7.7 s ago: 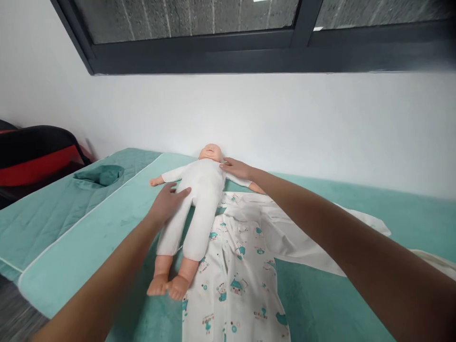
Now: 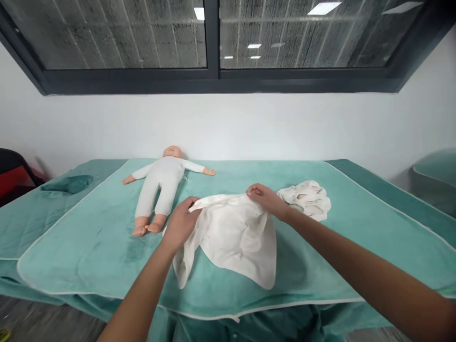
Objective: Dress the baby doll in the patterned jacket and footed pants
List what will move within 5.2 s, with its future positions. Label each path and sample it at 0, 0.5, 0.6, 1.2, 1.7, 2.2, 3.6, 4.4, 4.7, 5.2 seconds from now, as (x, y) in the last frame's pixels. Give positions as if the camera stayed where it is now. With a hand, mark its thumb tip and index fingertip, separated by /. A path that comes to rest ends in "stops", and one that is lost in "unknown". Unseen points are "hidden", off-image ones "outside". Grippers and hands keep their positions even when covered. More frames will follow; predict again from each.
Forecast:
cream patterned baby jacket: (232, 233) (223, 238) (223, 240) (228, 210) (236, 224) (231, 202) (227, 198) (232, 199) stops
left hand: (203, 207)/(205, 206) (201, 212)/(205, 203) (202, 209)/(207, 202) (165, 193)/(173, 182) (208, 200)/(211, 191) (217, 196)/(218, 187) (216, 216)/(213, 224) (203, 219)/(202, 229) stops
right hand: (250, 192)/(249, 192) (288, 206)/(292, 198) (270, 211)/(270, 199) (295, 186)/(283, 176) (260, 207)/(258, 195) (248, 193)/(248, 180) (257, 219)/(258, 223) (272, 188)/(272, 192) (268, 190)/(264, 191) (273, 187)/(274, 194)

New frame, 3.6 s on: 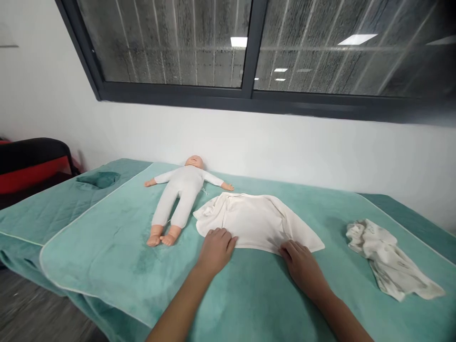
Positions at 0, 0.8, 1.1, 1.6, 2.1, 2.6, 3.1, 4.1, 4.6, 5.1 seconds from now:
baby doll with white cloth body: (185, 182) (185, 182) (185, 182) (185, 182) (185, 182) (185, 182) (185, 182) (186, 182) (228, 192) (268, 214)
left hand: (235, 237)/(230, 245) (221, 238)/(218, 249) (221, 237)/(218, 249) (222, 237)/(218, 248) (221, 237)/(218, 248) (227, 241)/(227, 238) (217, 238)/(218, 244) (176, 178)/(184, 183) (212, 200)/(213, 190) (256, 219)/(255, 211)
right hand: (281, 250)/(281, 255) (300, 216)/(298, 220) (295, 218)/(289, 218) (302, 215)/(301, 223) (317, 205)/(316, 205) (300, 252)/(295, 244) (305, 256)/(306, 261) (190, 163)/(197, 171) (234, 163)/(238, 176) (271, 190)/(272, 192)

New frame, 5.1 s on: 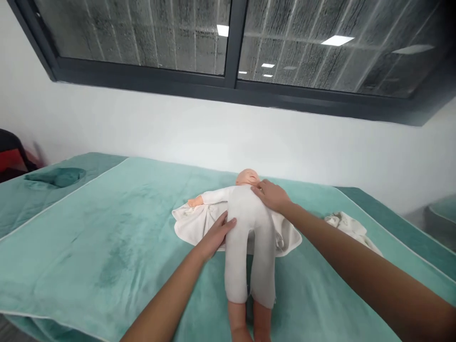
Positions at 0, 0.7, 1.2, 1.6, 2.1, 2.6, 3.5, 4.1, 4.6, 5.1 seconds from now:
baby doll with white cloth body: (249, 213) (245, 212) (248, 210) (248, 216) (244, 209) (241, 211) (241, 211) (225, 206) (222, 208) (225, 216)
cream patterned baby jacket: (217, 223) (211, 220) (209, 209) (216, 212) (229, 204) (248, 203) (232, 205) (250, 222) (256, 211) (234, 205)
left hand: (236, 219)/(236, 210) (197, 200)/(195, 202) (210, 192)/(212, 195) (223, 201)/(225, 206) (237, 181)/(241, 181) (236, 184)/(240, 183) (210, 197)/(217, 188) (255, 200)/(259, 198) (262, 201)/(261, 194) (220, 190)/(222, 187)
right hand: (253, 187)/(254, 189) (215, 192)/(215, 189) (213, 195)/(216, 197) (265, 193)/(268, 202) (256, 194)/(259, 195) (254, 197)/(255, 203) (283, 196)/(281, 201) (277, 202)/(280, 208) (275, 196)/(270, 188) (249, 207)/(243, 205)

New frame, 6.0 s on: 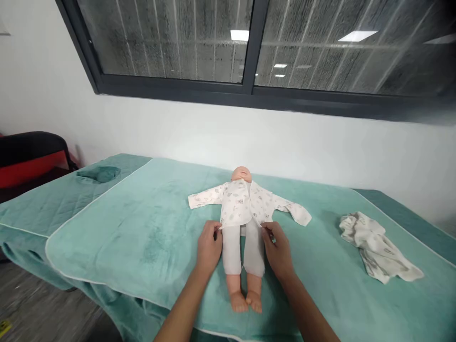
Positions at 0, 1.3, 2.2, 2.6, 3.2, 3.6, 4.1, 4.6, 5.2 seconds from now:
left hand: (218, 230)/(223, 228) (205, 220)/(209, 210) (185, 196)/(183, 190) (189, 193)/(187, 190) (182, 194)/(182, 189) (184, 197)/(187, 192) (183, 198)/(189, 196) (184, 197)/(188, 196) (184, 196)/(186, 190)
right hand: (265, 229)/(261, 230) (244, 193)/(244, 186) (296, 222)/(302, 217) (298, 206)/(300, 204) (298, 201)/(301, 196) (263, 193)/(263, 195) (245, 180)/(247, 188) (252, 224)/(251, 216) (308, 243)/(306, 230)

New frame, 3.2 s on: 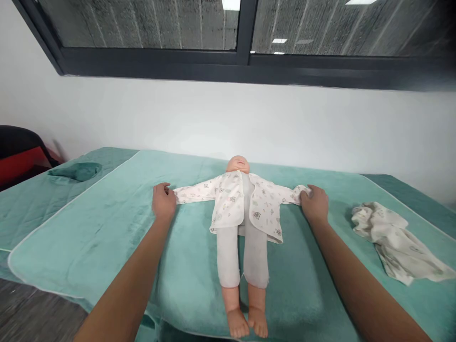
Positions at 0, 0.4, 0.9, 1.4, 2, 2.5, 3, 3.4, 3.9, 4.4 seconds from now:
cream patterned footed pants: (395, 242) (395, 242) (395, 242) (395, 242) (395, 242) (358, 259) (309, 280) (259, 303) (261, 320) hidden
left hand: (170, 191)/(171, 186) (173, 195)/(177, 189) (172, 196)/(179, 193) (173, 195)/(178, 194) (172, 194)/(175, 186) (191, 210)/(198, 203) (208, 255)/(213, 246) (230, 311)/(223, 268) (237, 322)/(257, 328) unknown
right hand: (304, 192)/(307, 187) (264, 187)/(264, 189) (243, 173)/(245, 182) (252, 226)/(250, 216) (319, 247)/(317, 230) unknown

